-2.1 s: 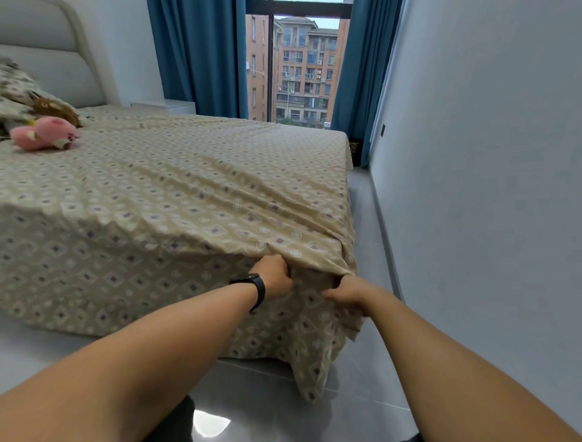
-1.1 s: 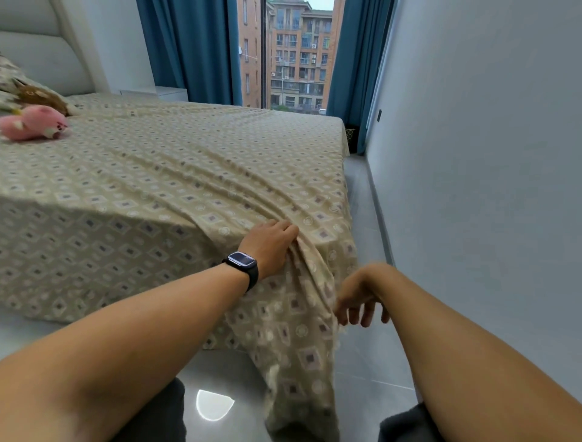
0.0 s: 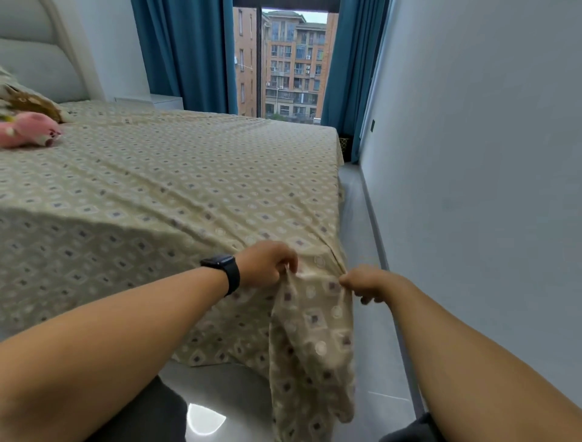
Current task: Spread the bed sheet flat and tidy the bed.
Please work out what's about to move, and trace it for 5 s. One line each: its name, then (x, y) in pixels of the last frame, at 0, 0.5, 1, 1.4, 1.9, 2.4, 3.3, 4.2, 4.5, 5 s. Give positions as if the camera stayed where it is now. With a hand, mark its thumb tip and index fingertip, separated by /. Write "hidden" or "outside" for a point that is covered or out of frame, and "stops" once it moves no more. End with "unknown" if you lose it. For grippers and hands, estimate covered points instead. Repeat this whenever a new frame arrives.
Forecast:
beige patterned bed sheet: (186, 191) (191, 192) (190, 193) (174, 194) stops
left hand: (276, 264)/(295, 270) (292, 253)/(298, 252) (293, 251)/(298, 247) (281, 220)/(292, 222) outside outside outside outside outside outside
right hand: (345, 280)/(353, 287) (364, 268)/(363, 266) (346, 271)/(350, 285) (339, 206)/(341, 220) outside outside outside outside outside outside

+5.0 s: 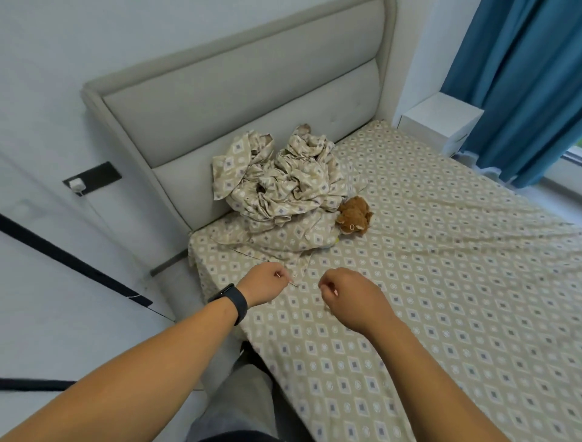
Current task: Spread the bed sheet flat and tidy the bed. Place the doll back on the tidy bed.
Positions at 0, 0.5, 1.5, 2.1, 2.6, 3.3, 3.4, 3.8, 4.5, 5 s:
crumpled beige duvet cover: (282, 178) (277, 173) (280, 173) (332, 205) (371, 232) (442, 262) (430, 266) (396, 259) (451, 286) (414, 284)
left hand: (285, 275)/(285, 284) (219, 186)/(214, 184) (271, 169)/(275, 163) (326, 175)/(336, 183) (338, 215)/(364, 182) (394, 244)/(395, 245) (380, 224)/(379, 229) (461, 198)/(471, 199) (440, 203)/(447, 203) (573, 247)/(565, 229)
right hand: (324, 282)/(320, 287) (246, 198)/(246, 203) (286, 178)/(280, 168) (395, 217)/(405, 192) (435, 182)/(413, 180) (500, 173)/(555, 167) (541, 228)/outside (390, 231)/(508, 228) outside (475, 233)/(571, 267)

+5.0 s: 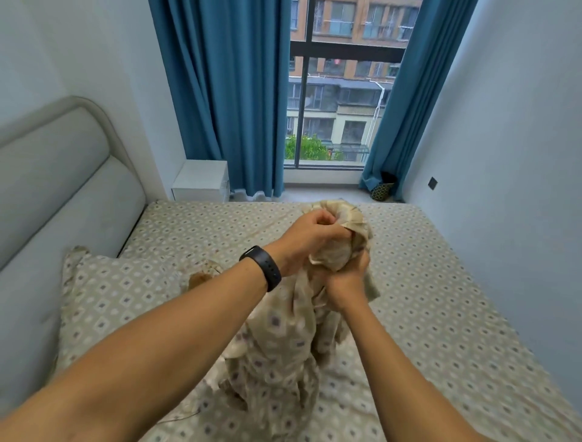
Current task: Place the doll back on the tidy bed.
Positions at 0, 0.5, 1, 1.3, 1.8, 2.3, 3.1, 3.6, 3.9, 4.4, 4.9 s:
crumpled beige duvet cover: (291, 310) (316, 279) (322, 282) (308, 288) (306, 281) (358, 277) (397, 292) (485, 272) (511, 289) (464, 354) (446, 347)
left hand: (349, 237)/(339, 229) (307, 287)/(286, 235) (300, 226)/(287, 228) (326, 228)/(322, 225) (282, 249)/(278, 224) (308, 264)/(307, 268) (446, 208)/(450, 206) outside outside (486, 292)/(482, 292) (420, 318)/(420, 319)
right hand: (307, 258)/(350, 241) (357, 211)/(368, 196) (379, 242)/(394, 212) (302, 264)/(354, 221) (352, 229)/(372, 212) (436, 240)/(459, 227) (465, 286)/(492, 274) outside outside (535, 318)/(541, 307) (473, 315)/(472, 304)

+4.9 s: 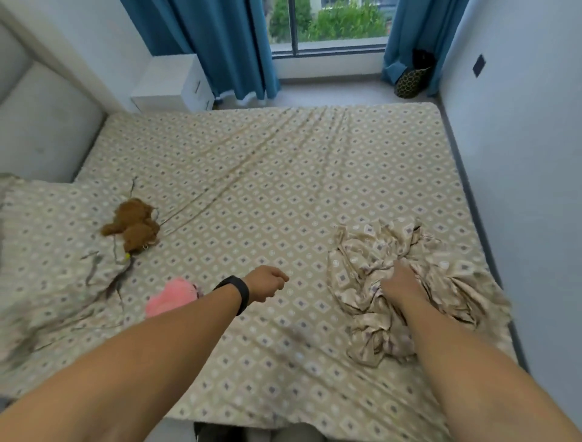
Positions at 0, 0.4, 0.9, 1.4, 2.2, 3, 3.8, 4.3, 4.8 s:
crumpled beige duvet cover: (405, 287) (414, 278) stops
beige patterned pillow: (55, 251) (55, 251) (55, 251) (55, 251) (58, 246) (54, 247) (262, 217) (394, 289) (389, 265)
left hand: (279, 284)/(287, 282) (177, 317)/(189, 316) (28, 335)/(43, 336) outside outside outside (157, 231)/(173, 239) (253, 294)/(258, 289) (78, 281)/(88, 283)
right hand: (382, 278)/(395, 261) (226, 302)/(235, 283) (39, 326)/(55, 311) outside (4, 318)/outside outside (175, 265)/(169, 247) (305, 386)/(324, 343) (103, 288)/(115, 270)

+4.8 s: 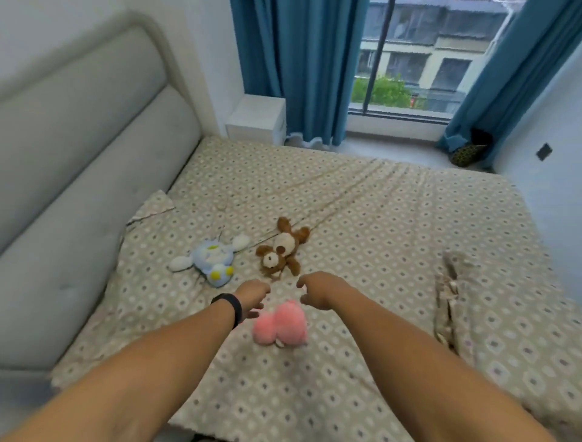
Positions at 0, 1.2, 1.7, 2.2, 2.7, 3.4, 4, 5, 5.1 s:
beige patterned bed sheet: (332, 255) (332, 255) (332, 255) (332, 255) (332, 255) (332, 255) (239, 292) (226, 313) (220, 317)
beige patterned pillow: (150, 269) (181, 269) (237, 268) (341, 269) (474, 289) (448, 321) stops
left hand: (269, 288)/(267, 291) (128, 291)/(128, 293) (158, 247)/(173, 235) (335, 255)/(354, 235) (493, 300)/(459, 278) (210, 324)/(209, 326) (155, 387)/(156, 395) (136, 423)/(136, 420) (131, 417)/(131, 414)
right hand: (302, 298)/(299, 283) (155, 299)/(162, 298) (195, 241)/(199, 246) (376, 268)/(381, 283) outside (256, 288)/(264, 269) (195, 371)/(202, 369) (161, 428)/(166, 433) (155, 407)/(158, 411)

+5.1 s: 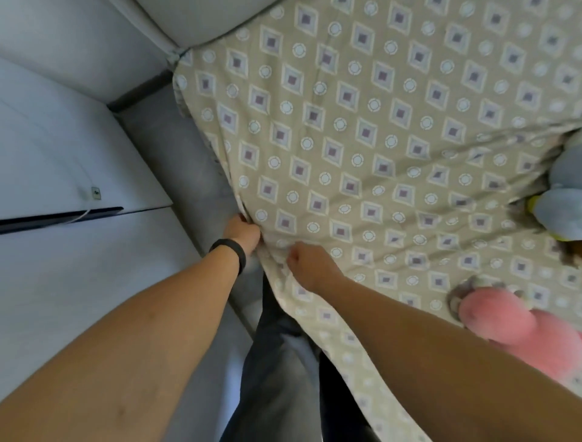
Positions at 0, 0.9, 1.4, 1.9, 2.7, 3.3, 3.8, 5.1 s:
beige patterned bed sheet: (391, 173) (386, 121) (369, 161) (358, 162) outside stops
pink plush pig: (518, 330) (518, 330) (518, 330) (518, 330) (518, 330) (539, 333) outside outside
brown plush dog: (575, 252) (575, 252) (575, 252) (575, 252) (575, 252) (575, 252) outside outside
light blue plush with white ears: (561, 193) (561, 193) (561, 193) (561, 193) (561, 193) outside outside outside
left hand: (257, 226)/(258, 221) (184, 115)/(186, 124) (192, 84)/(155, 71) (187, 103)/(182, 104) (407, 190)/(396, 179) outside outside (486, 307)/(494, 290)
right hand: (293, 255)/(295, 265) (259, 96)/(266, 86) (249, 75)/(269, 23) (246, 54)/(257, 11) (524, 268)/(533, 241) outside outside (540, 345)/(540, 331)

